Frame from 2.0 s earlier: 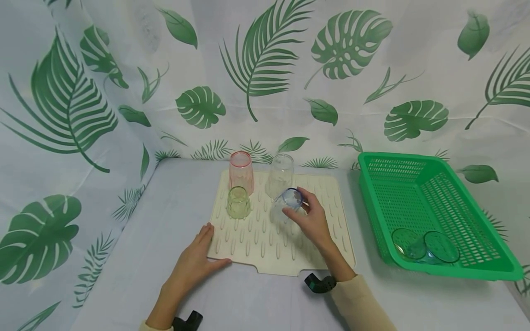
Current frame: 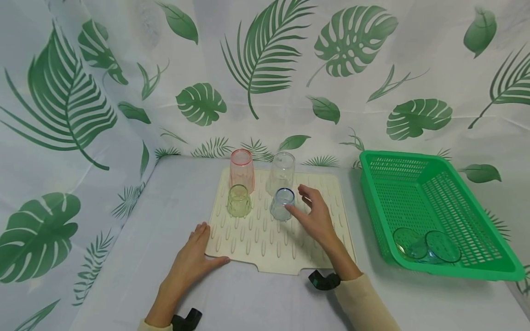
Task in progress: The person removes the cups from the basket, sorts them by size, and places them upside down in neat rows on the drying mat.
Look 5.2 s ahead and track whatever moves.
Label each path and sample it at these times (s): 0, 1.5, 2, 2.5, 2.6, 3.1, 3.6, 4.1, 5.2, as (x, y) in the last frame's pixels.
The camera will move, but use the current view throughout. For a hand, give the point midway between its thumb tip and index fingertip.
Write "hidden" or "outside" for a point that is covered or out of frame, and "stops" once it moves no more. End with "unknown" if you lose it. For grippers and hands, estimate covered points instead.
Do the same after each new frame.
right hand: (302, 196) (357, 201) (397, 199) (432, 204) (438, 206) (460, 221) (463, 233) (453, 241) (451, 242)

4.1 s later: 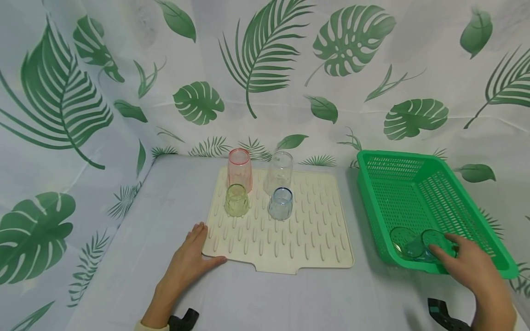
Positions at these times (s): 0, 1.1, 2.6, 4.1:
small blue transparent cup: (433, 248) (431, 245) (441, 223) (370, 203)
right hand: (448, 240) (446, 240) (458, 218) (382, 200)

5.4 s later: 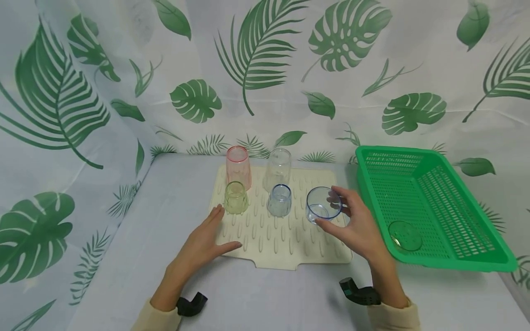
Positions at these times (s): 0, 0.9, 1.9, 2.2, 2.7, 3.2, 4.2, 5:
small blue transparent cup: (322, 206) (291, 221) (275, 231) (273, 233) (270, 233) (268, 232) (266, 229) (264, 221)
left hand: (241, 225) (279, 227) (280, 231) (280, 233) (280, 235) (278, 233) (266, 230) (251, 228)
right hand: (333, 205) (301, 220) (285, 231) (283, 233) (281, 231) (271, 240) (283, 231) (280, 217)

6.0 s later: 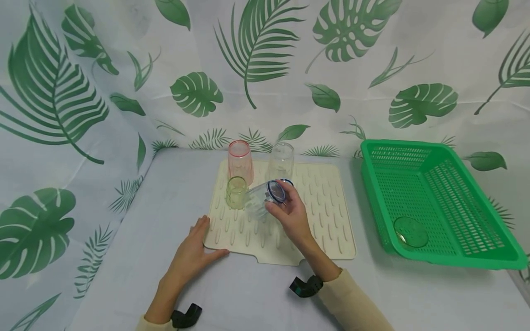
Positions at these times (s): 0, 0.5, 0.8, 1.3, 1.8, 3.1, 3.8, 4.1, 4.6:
small blue transparent cup: (265, 200) (255, 203) (245, 211) (235, 215) stops
right hand: (281, 192) (268, 196) (256, 204) (245, 209) (243, 211) (251, 209) (274, 202) (286, 201) (315, 198)

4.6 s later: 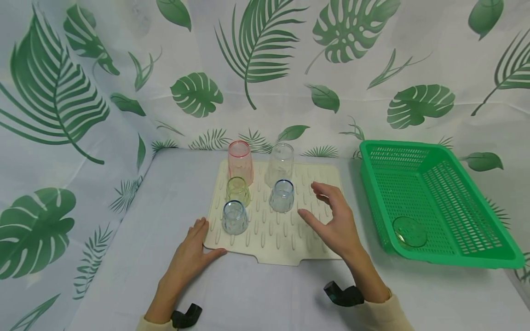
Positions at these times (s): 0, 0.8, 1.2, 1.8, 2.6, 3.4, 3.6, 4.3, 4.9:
small yellow-green transparent cup: (408, 233) (408, 233) (408, 233) (408, 233) (408, 233) (406, 229) (405, 227) (414, 211) (419, 202)
right hand: (315, 198) (378, 188) (407, 189) (421, 200) (406, 221) (413, 223) (414, 223) (428, 206) (435, 196)

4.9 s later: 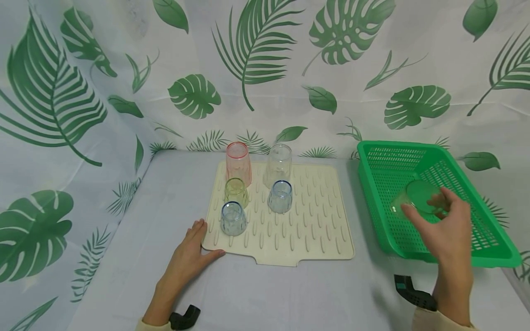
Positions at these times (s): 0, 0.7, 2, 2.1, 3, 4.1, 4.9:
small yellow-green transparent cup: (416, 202) (396, 198) (347, 203) (342, 205) (296, 227) (281, 237) (278, 236)
right hand: (432, 196) (410, 195) (358, 203) (353, 204) (306, 226) (291, 236) (277, 243)

